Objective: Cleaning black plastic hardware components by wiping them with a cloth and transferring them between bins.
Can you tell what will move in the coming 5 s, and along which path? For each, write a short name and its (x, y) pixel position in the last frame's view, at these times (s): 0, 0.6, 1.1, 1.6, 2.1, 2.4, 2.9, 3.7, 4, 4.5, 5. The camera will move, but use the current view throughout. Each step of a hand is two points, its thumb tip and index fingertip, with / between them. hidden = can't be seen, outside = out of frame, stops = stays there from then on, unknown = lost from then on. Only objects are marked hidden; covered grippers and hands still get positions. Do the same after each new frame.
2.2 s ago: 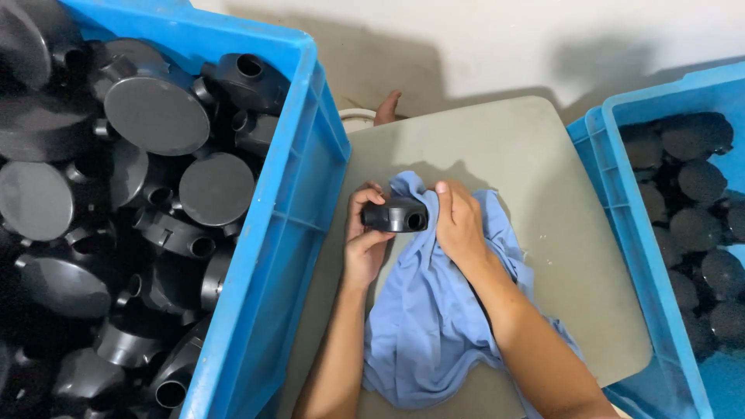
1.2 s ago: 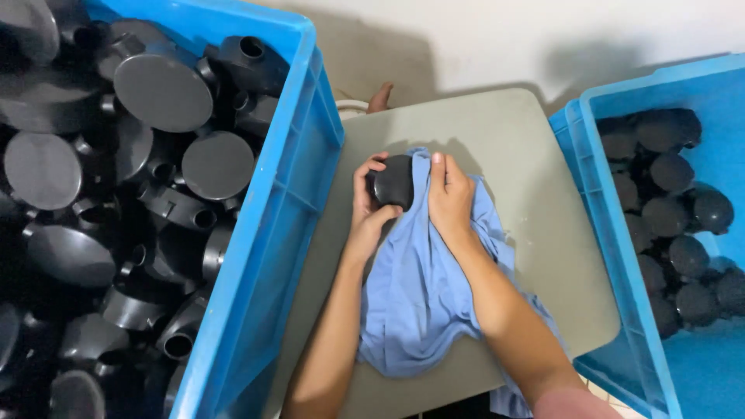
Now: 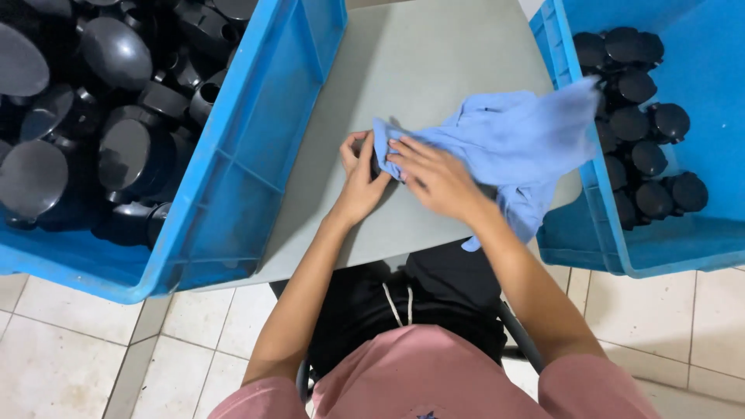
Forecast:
round black plastic junction box: (375, 157) (386, 154) (384, 164) (387, 161) (391, 166) stops
left hand: (393, 167)/(378, 130) (405, 177)/(372, 133) (404, 187)/(372, 136) (402, 191)/(371, 139) (405, 198)/(380, 140) (407, 197)/(377, 140) (404, 196)/(377, 143) stops
right hand: (403, 174)/(391, 161) (400, 149)/(395, 131) (385, 151)/(396, 138) (408, 172)/(399, 147) (413, 159)/(408, 141) (410, 161)/(408, 141) (384, 182)/(402, 140) (385, 183)/(399, 145) stops

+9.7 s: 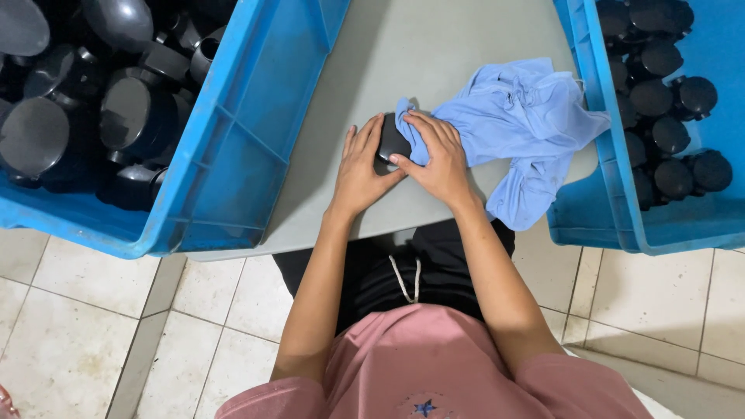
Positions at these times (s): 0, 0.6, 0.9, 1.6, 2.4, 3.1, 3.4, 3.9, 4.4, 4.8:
round black plastic junction box: (395, 140) (394, 139) (396, 139) (399, 147) stops
right hand: (390, 156)/(404, 117) (390, 153)/(409, 120) (391, 146)/(412, 121) (413, 122)/(425, 133) (433, 116)/(439, 146) (434, 118)/(440, 145) (433, 116)/(440, 145) (434, 116)/(439, 145) (430, 116)/(437, 144) (421, 117)/(435, 137)

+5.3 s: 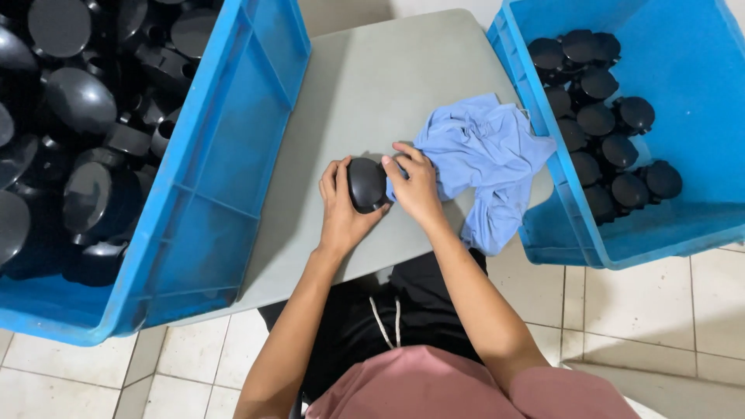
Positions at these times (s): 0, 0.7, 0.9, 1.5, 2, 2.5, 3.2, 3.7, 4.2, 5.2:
round black plastic junction box: (367, 184) (370, 191) (371, 191) (371, 175) (354, 147) (362, 150) (364, 143) (363, 135) (367, 136) (370, 149)
light blue cloth: (483, 154) (481, 159) (483, 158) (479, 145) (467, 133) (472, 133) (473, 132) (471, 134) (479, 129) (479, 129)
left hand: (388, 209)/(350, 158) (390, 219)/(355, 162) (392, 222)/(355, 163) (388, 202)/(354, 147) (379, 173)/(326, 113) (374, 171)/(336, 107) (380, 164)/(338, 104) (366, 164)/(344, 105) (382, 160)/(356, 107) (381, 177)/(358, 114)
right hand: (386, 158)/(389, 167) (387, 177)/(388, 179) (388, 174)/(391, 178) (422, 134)/(422, 129) (353, 127)/(352, 104) (363, 130)/(358, 108) (359, 119)/(356, 108) (369, 142)/(381, 112) (375, 107)/(391, 127) (385, 109)/(408, 135)

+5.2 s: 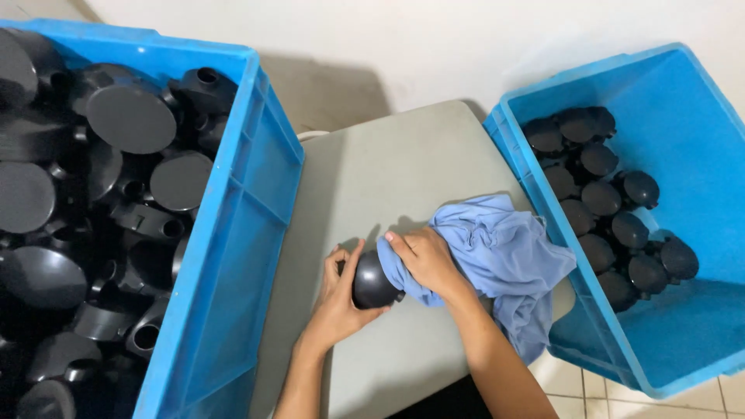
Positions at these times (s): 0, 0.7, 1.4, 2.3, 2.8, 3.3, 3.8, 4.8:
round black plastic junction box: (376, 279) (354, 262) (359, 262) (356, 261) (362, 270) (339, 272) (354, 263) (362, 270)
light blue cloth: (495, 256) (492, 254) (493, 258) (486, 249) (491, 255) (490, 269) (492, 266) (486, 271)
left hand: (390, 309)/(361, 242) (378, 282)/(338, 237) (365, 277)/(344, 246) (360, 257)/(358, 245) (342, 262)/(353, 251) (309, 261)/(317, 254) (340, 276)/(330, 255) (367, 276)/(347, 245)
right hand: (389, 233)/(416, 258) (378, 245)/(393, 258) (389, 234)/(409, 263) (376, 247)/(395, 268) (378, 237)/(391, 262) (358, 271)/(375, 275) (392, 242)/(398, 263) (362, 304)/(356, 280)

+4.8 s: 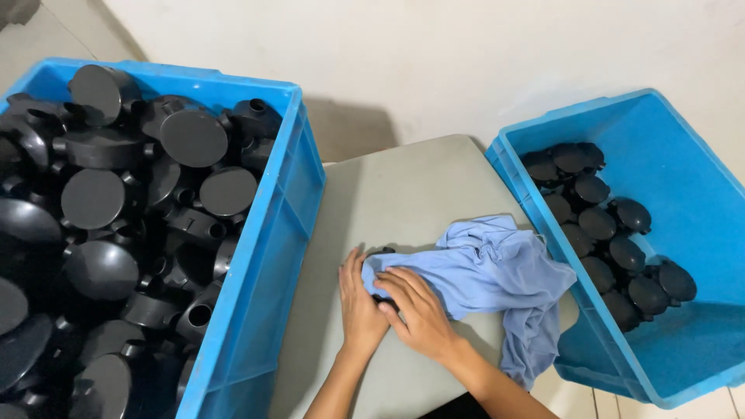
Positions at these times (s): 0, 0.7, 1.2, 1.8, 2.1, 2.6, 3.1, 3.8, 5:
round black plastic junction box: (380, 279) (379, 281) (378, 282) (386, 286) (384, 292) (380, 287) (383, 296) (384, 293) (390, 290)
left hand: (385, 285)/(366, 256) (390, 290)/(372, 256) (404, 300)/(366, 264) (406, 312)/(377, 254) (404, 301)/(377, 255) (399, 301)/(372, 255) (399, 303)/(374, 255) (401, 302)/(375, 252) (412, 314)/(382, 256)
right hand: (383, 305)/(376, 284) (388, 308)/(379, 280) (388, 272)/(386, 245) (389, 256)/(381, 242) (395, 307)/(400, 272) (383, 260)/(380, 241) (391, 302)/(389, 271) (395, 312)/(394, 278) (387, 251)/(405, 264)

